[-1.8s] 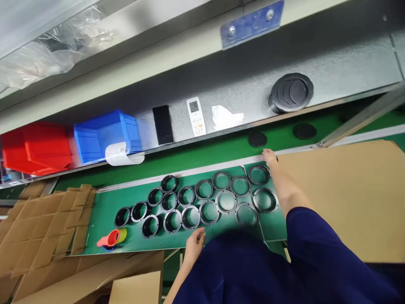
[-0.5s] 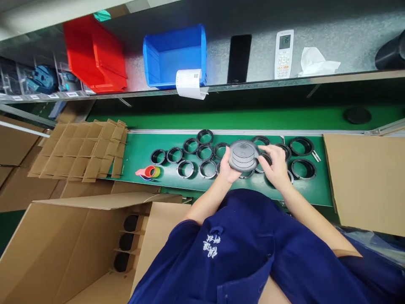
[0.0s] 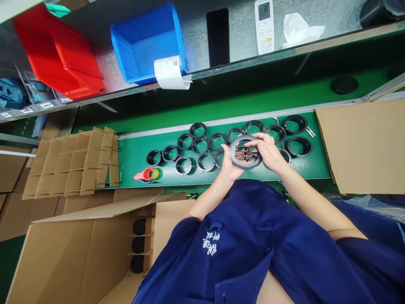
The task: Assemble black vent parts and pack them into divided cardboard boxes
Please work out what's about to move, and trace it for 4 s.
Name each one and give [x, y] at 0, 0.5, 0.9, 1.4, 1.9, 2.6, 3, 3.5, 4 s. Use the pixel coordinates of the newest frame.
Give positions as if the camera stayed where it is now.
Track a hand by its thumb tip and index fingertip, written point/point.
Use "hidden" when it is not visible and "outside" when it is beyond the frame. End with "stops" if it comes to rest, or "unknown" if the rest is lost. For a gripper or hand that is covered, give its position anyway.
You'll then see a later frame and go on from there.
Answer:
black round louvered vent: [246, 151] [243, 155] [291, 142] [299, 142] [302, 145] stops
black round louvered vent: [345, 84] [345, 84] [345, 84] [345, 84] [345, 84] [252, 121] [240, 137] [240, 148] [237, 166]
left hand: [222, 142]/[243, 136] [228, 145]/[249, 144] [238, 146]/[246, 148] [227, 153]/[235, 155] [239, 146]/[240, 145] [242, 110]/[251, 109] [223, 129]/[236, 123] [221, 142]/[237, 141] [226, 154]/[236, 155]
right hand: [258, 143]/[245, 147] [244, 171]/[241, 151] [273, 146]/[290, 133] [297, 133]/[311, 126] unknown

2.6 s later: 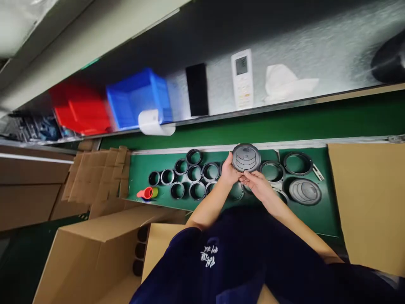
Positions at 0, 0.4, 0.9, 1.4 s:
black round louvered vent: [246, 158] [231, 175] [229, 187] [228, 202]
left hand: [230, 153]/[242, 151] [206, 175]/[220, 171] [204, 188]/[217, 193] [212, 195]/[223, 198]
right hand: [246, 172]/[245, 174] [227, 191]/[231, 180] [217, 198]/[216, 192] [215, 224]/[218, 200]

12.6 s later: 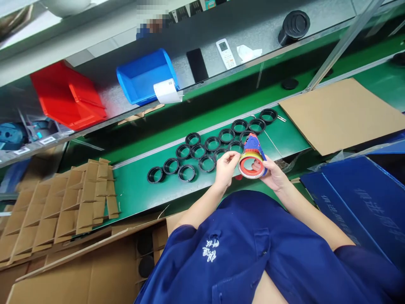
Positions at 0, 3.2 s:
red and blue tape dispenser: [252, 157] outside
left hand: [241, 155]/[240, 157] outside
right hand: [260, 162]/[254, 159] outside/[264, 303]

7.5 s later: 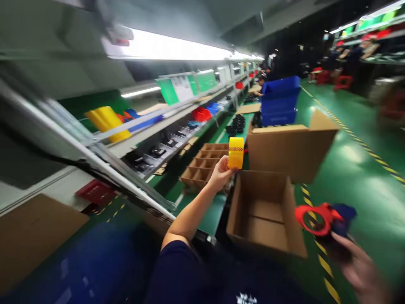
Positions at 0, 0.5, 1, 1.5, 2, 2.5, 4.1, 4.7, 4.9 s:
red and blue tape dispenser: [325, 220] outside outside outside outside outside [383, 74] [342, 79] [329, 82]
full yellow tape roll: [236, 153] outside outside outside outside outside [378, 74] [337, 80] [325, 83]
left hand: [238, 171]/[235, 163] outside outside outside unknown
right hand: [341, 230]/[336, 222] outside outside outside outside outside [384, 70]/[372, 81] [342, 76]/[336, 83] [330, 78]/[324, 86]

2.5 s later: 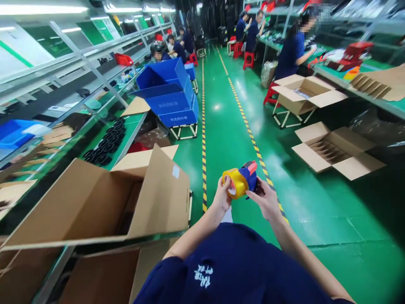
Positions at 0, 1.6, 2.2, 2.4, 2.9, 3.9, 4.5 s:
red and blue tape dispenser: [247, 177] [237, 92] [208, 91] [195, 93] [175, 96] [142, 102] hidden
full yellow tape roll: [235, 183] [231, 93] [201, 94] [189, 96] [172, 100] [138, 104] [108, 111]
left hand: [231, 176]/[228, 175] [229, 85]/[226, 90] [196, 89]/[196, 92] [184, 91]/[184, 95] [167, 97]/[168, 101] [131, 99]/[133, 104] [104, 109]/[108, 113]
right hand: [247, 186]/[251, 173] [236, 89]/[232, 98] [206, 87]/[205, 95] [194, 88]/[193, 98] [172, 93]/[174, 102] [137, 100]/[142, 106] unknown

